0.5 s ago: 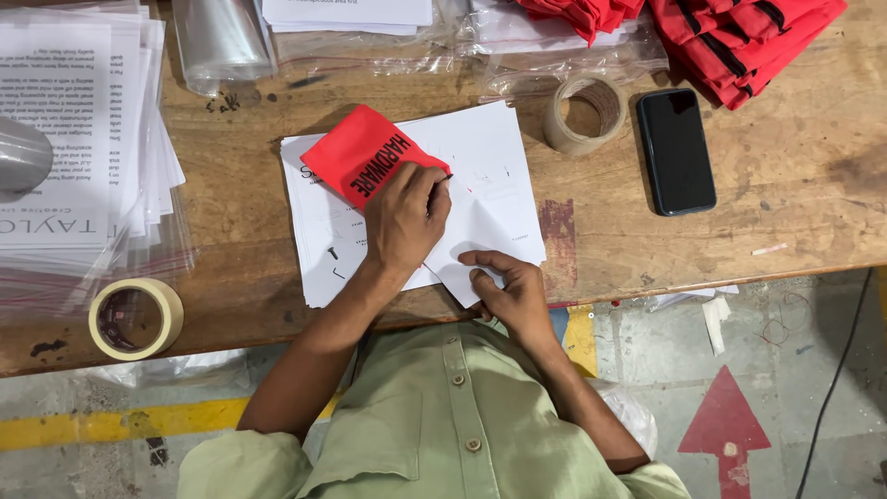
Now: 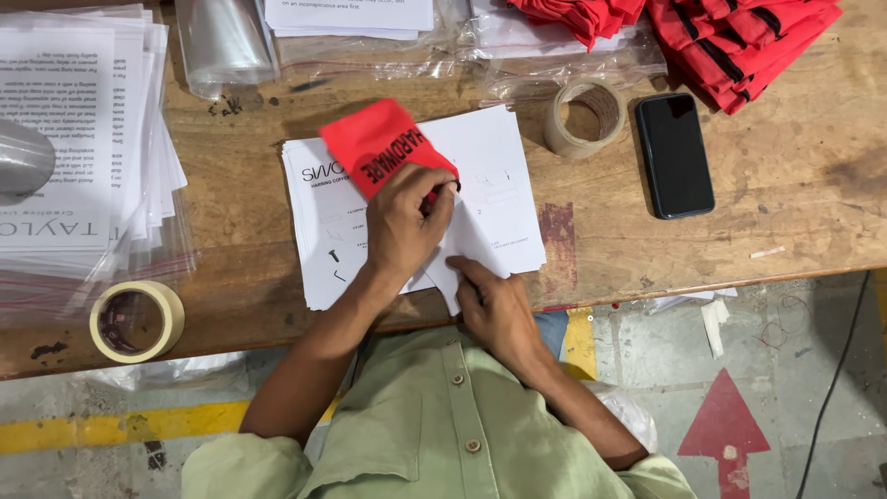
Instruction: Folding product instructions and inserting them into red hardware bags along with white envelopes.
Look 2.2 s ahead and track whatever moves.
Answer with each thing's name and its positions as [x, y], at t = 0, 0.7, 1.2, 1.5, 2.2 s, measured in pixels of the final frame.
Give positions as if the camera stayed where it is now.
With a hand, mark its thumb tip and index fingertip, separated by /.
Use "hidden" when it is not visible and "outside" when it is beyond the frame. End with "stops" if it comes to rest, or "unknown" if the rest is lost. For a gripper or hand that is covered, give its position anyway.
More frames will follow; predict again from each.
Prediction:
red hardware bag: [388, 155] [370, 192] [395, 156] [411, 164] [423, 197]
folded white instruction sheet: [463, 249] [464, 237] [460, 236] [471, 232] hidden
left hand: [450, 186]/[448, 181] [435, 205]/[421, 178] [409, 239]/[415, 216] [421, 231]/[426, 213] [455, 246]/[460, 229]
right hand: [463, 279]/[449, 260] [462, 259]/[448, 248] [472, 259]/[482, 231] [478, 256]/[477, 248] [467, 237]/[521, 195]

